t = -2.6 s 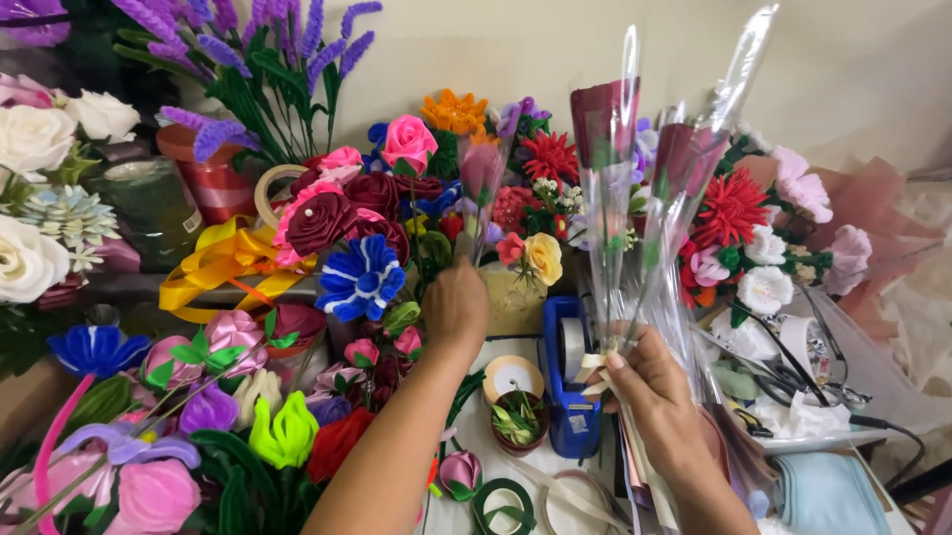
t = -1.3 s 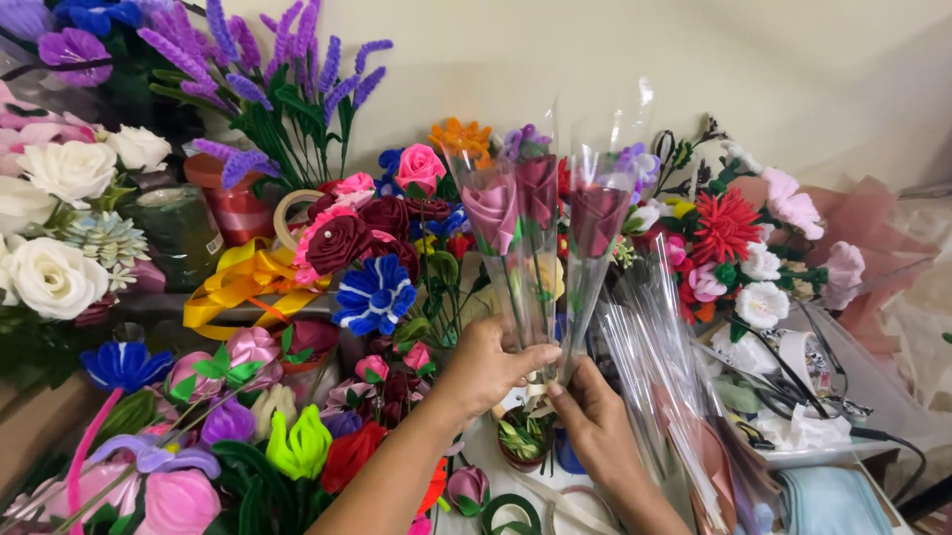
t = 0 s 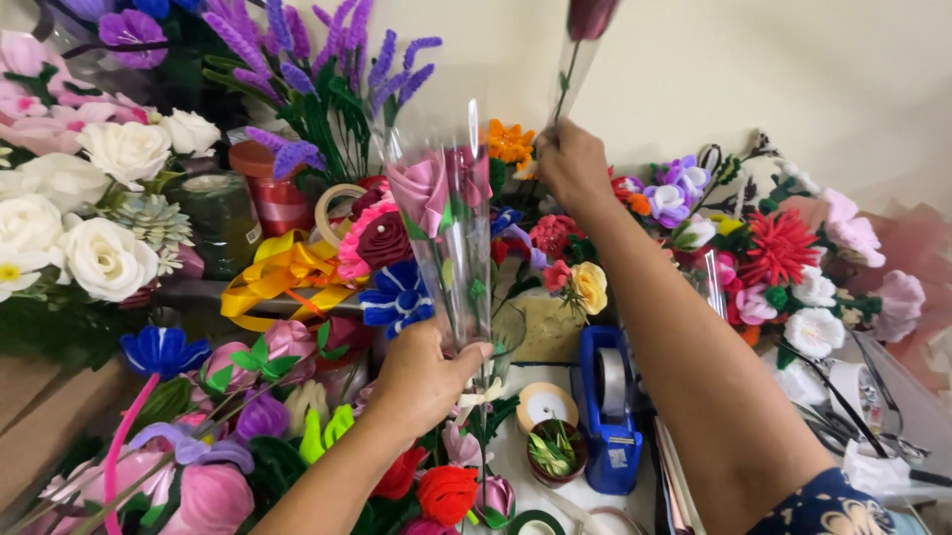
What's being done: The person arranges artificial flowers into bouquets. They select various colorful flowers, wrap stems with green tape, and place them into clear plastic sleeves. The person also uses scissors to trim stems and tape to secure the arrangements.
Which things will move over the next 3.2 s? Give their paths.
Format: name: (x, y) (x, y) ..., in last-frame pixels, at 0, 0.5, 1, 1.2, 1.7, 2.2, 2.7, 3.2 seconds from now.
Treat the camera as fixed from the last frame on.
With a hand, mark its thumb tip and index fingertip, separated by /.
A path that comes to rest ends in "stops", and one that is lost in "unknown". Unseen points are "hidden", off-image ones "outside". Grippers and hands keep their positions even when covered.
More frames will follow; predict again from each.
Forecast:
pink rose in clear sleeve: (428, 215) (433, 218) (438, 223) (438, 223) (438, 221) (442, 215) (442, 215) (451, 215)
dark red rose in clear sleeve: (470, 201) (478, 200) (482, 205) (482, 205) (482, 201) (484, 200) (485, 198) (493, 194)
dark red rose in clear sleeve: (586, 30) (543, 72) (541, 65) (534, 76) (525, 78) (534, 80) (546, 57) (687, 30)
left hand: (487, 345)/(483, 336) (485, 347)/(488, 343) (490, 356)/(490, 344) (490, 357)/(488, 344) (490, 355)/(488, 340) (493, 356)/(489, 338) (492, 356)/(487, 342) (507, 349)/(502, 348)
right hand: (546, 139)/(550, 147) (534, 181)/(532, 194) (530, 176)/(535, 180) (527, 183)/(529, 184) (534, 184)/(532, 187) (534, 184)/(534, 190) (541, 165)/(543, 172) (624, 141)/(610, 147)

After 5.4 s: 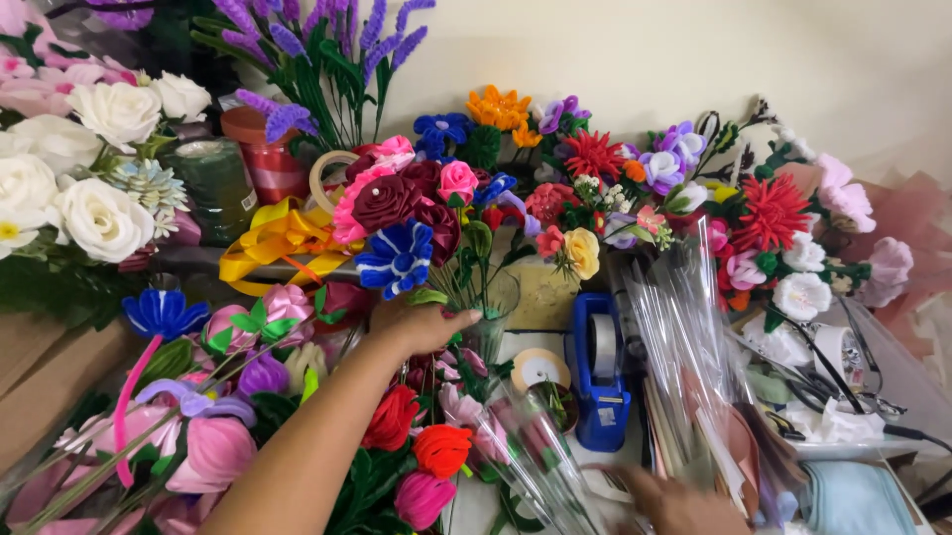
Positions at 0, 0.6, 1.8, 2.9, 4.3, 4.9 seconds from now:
bunch of pink and maroon ribbon roses: (409, 215) (413, 218) (384, 181) (303, 126) (385, 209) (406, 201)
green floral foam piece: hidden hidden (478, 274) (488, 272) (500, 355) (505, 375)
bunch of pipe-cleaner flowers with lilac lily: (498, 205) (500, 204) (463, 160) (407, 80) (451, 169) (474, 175)
blue pipe-cleaner flower with leaf: (394, 257) (373, 253) (321, 183) (151, 96) (303, 164) (337, 151)
left hand: (479, 314)/(433, 314) (484, 310)/(440, 294) (466, 218)/(452, 212) (455, 196)/(450, 181) (473, 264)/(473, 265) (477, 263)/(483, 270)
right hand: outside/(616, 467) (491, 277)/(501, 257) (477, 239)/(468, 217) (470, 282)/(448, 244) (467, 346)/(492, 304) (472, 381)/(481, 355)

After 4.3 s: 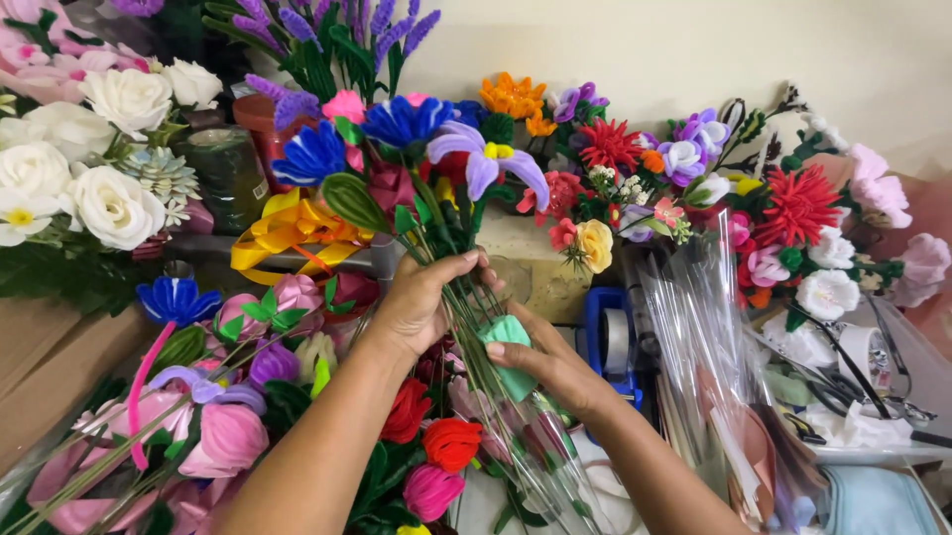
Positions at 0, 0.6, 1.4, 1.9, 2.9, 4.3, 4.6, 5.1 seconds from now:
bunch of pink and maroon ribbon roses: (394, 201) (415, 193) (334, 176) (327, 138) (341, 299) (341, 292) (337, 286) (346, 279)
green floral foam piece: (509, 351) (514, 371) (482, 255) hidden hidden hidden hidden hidden
bunch of pipe-cleaner flowers with lilac lily: (461, 160) (485, 167) (419, 147) (417, 100) (464, 287) (459, 297) (457, 296) (477, 308)
blue pipe-cleaner flower with leaf: (311, 155) (345, 141) (219, 130) (201, 114) (231, 260) (211, 258) (221, 267) (227, 244)
left hand: (483, 258)/(483, 259) (487, 257)/(493, 264) (425, 247)/(429, 251) (444, 218)/(449, 219) (407, 366)/(392, 339) (407, 328)/(391, 344) (402, 326)/(396, 326) (406, 333)/(409, 344)
right hand: (475, 342)/(502, 298) (480, 377)/(489, 350) (470, 266)/(496, 247) (473, 255)/(486, 269) (410, 350)/(413, 346) (402, 381)/(397, 364) (402, 378)/(394, 367) (422, 368)/(402, 366)

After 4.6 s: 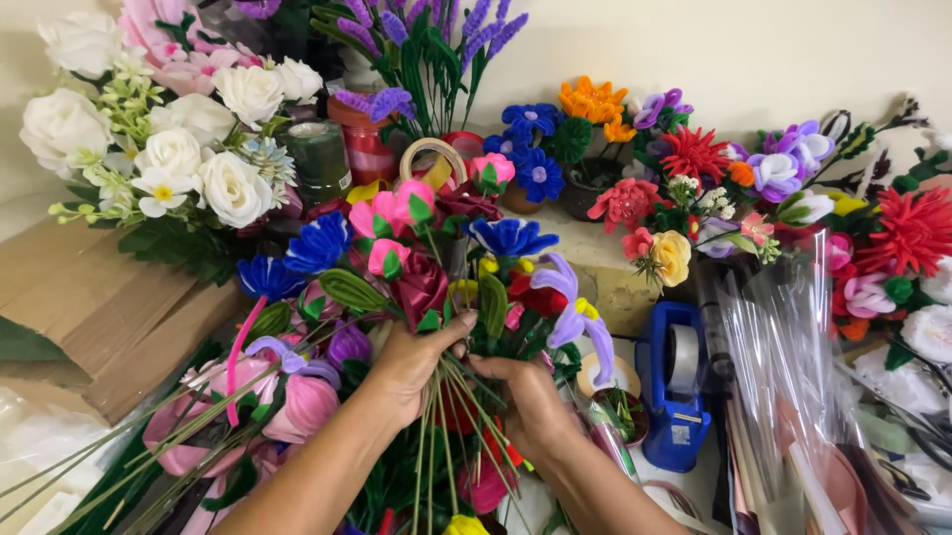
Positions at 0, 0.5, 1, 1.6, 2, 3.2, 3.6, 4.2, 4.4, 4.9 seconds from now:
bunch of pink and maroon ribbon roses: (416, 270) (427, 264) (428, 260) (432, 265) (419, 263) (379, 198) (447, 260) (468, 320) (480, 327) (503, 322)
bunch of pipe-cleaner flowers with lilac lily: (528, 290) (547, 304) (560, 317) (572, 319) (560, 314) hidden hidden (713, 431) (704, 423) (693, 420)
blue pipe-cleaner flower with leaf: (318, 244) (325, 223) (313, 217) (309, 217) (296, 214) (263, 62) (402, 126) (493, 249) (524, 293) (543, 347)
pale pink pipe-cleaner flower: hidden (494, 237) (518, 237) (533, 235) (493, 237) hidden hidden (632, 353) (622, 345) (612, 351)
yellow pipe-cleaner flower: hidden (495, 285) (506, 290) (513, 293) (492, 302) hidden hidden (640, 415) (631, 407) (622, 407)
left hand: (474, 314)/(467, 314) (477, 321)/(479, 333) (475, 322)/(477, 337) (472, 326)/(475, 339) (469, 335)/(462, 331) (436, 272)/(427, 304) (429, 356)/(440, 340) (444, 384)/(418, 330) (460, 400)/(432, 305) (446, 399)/(475, 350)
right hand: (470, 364)/(462, 353) (489, 357)/(469, 353) (495, 361)/(480, 357) (504, 369)/(489, 371) (502, 381)/(483, 379) unknown

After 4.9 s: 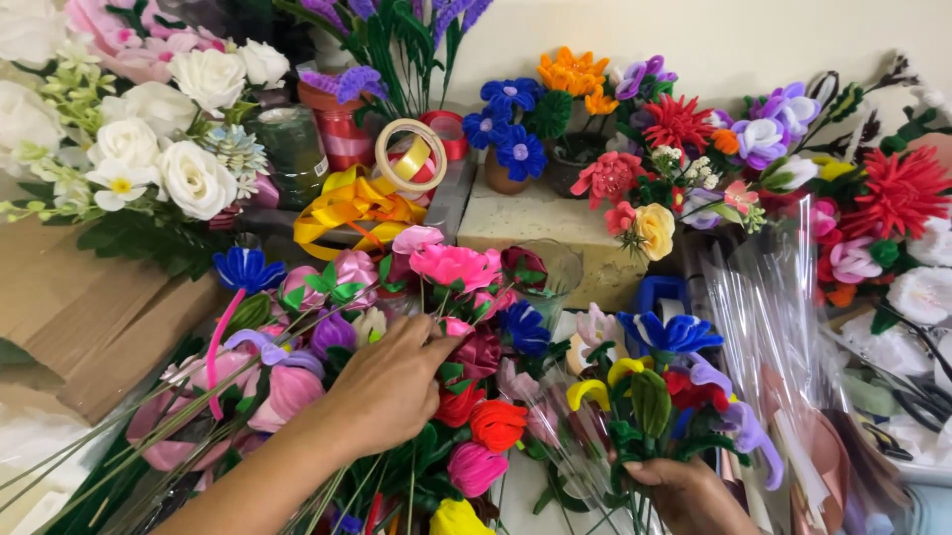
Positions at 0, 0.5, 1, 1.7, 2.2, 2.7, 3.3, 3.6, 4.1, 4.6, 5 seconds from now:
bunch of pipe-cleaner flowers with lilac lily: (677, 394) (674, 399) (677, 368) (598, 150) (698, 139) (791, 264) (792, 288) (787, 289) (719, 271) (697, 266) (695, 279)
blue pipe-cleaner flower with leaf: (524, 328) (526, 328) (488, 205) (470, 68) (437, 25) (480, 41) (485, 43) (476, 49) (471, 58) (489, 45) (489, 45)
pale pink pipe-cleaner flower: (597, 328) (600, 326) (607, 291) (527, 65) (621, 32) (702, 141) (702, 171) (696, 177) (641, 181) (624, 178) (632, 178)
yellow pipe-cleaner flower: (607, 383) (603, 384) (607, 355) (528, 141) (612, 125) (695, 234) (697, 262) (692, 265) (642, 262) (621, 258) (620, 255)
left hand: (429, 383)/(456, 334) (499, 341)/(493, 331) (481, 259)/(468, 271) (482, 150)/(496, 156) (499, 155)/(494, 173) (489, 135)/(488, 141) (487, 136)/(484, 141) (483, 148)/(478, 148) (474, 153)/(476, 156) (566, 224)/(559, 233) (626, 298)/(609, 296)
right hand: (631, 465)/(619, 433) (628, 466)/(618, 425) (621, 435)/(616, 405) (532, 232)/(531, 217) (599, 219)/(602, 199) (695, 324)/(674, 309) (702, 342)/(679, 332) (698, 349)/(675, 336) (658, 343)/(633, 339) (643, 334)/(617, 325) (625, 330)/(611, 321)

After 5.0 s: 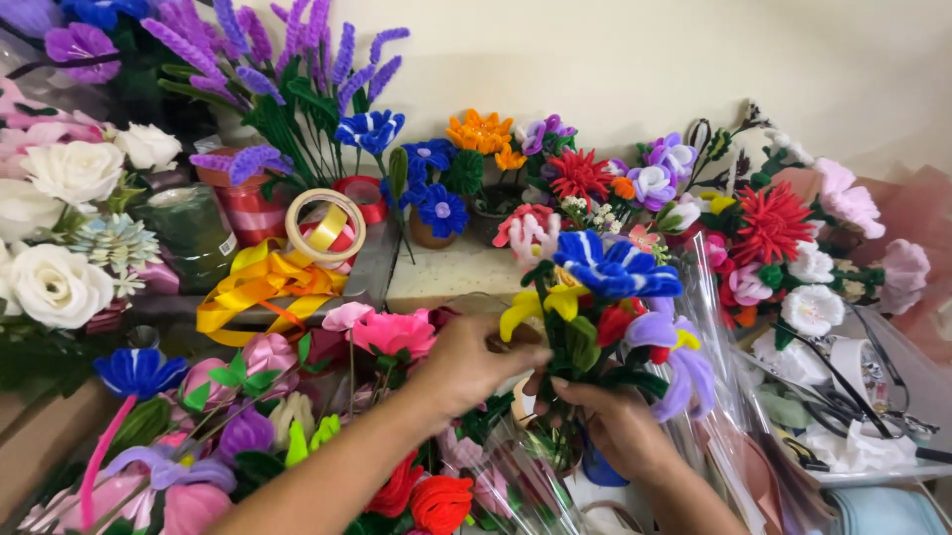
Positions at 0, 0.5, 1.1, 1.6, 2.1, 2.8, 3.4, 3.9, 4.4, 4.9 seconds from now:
bunch of pipe-cleaner flowers with lilac lily: (613, 324) (620, 342) (632, 345) (642, 382) (652, 387) (646, 382) (605, 373) (595, 388) (623, 386) (671, 388)
pale pink pipe-cleaner flower: (534, 239) (538, 265) (465, 294) (321, 175) (385, 128) (392, 129) (383, 137) stops
yellow pipe-cleaner flower: (541, 308) (543, 326) (563, 326) (574, 368) (590, 372) (583, 372) (540, 367) (540, 364) (521, 365) (355, 199)
left hand: (548, 355)/(533, 353) (547, 367)/(539, 366) (536, 381)/(536, 378) (416, 270)/(422, 294) (409, 192)/(403, 189) (411, 191)/(406, 186) (422, 193)/(403, 204) (545, 393)/(519, 411) (536, 395)/(528, 397) (393, 225)/(390, 224)
right hand: (555, 384)/(542, 375) (568, 385)/(539, 364) (569, 385)/(555, 369) (592, 421)/(580, 404) (603, 420)/(593, 398) (596, 413)/(597, 389) (566, 422)/(558, 399) (558, 439)/(558, 431) (573, 429)/(563, 409) (622, 425)/(607, 418)

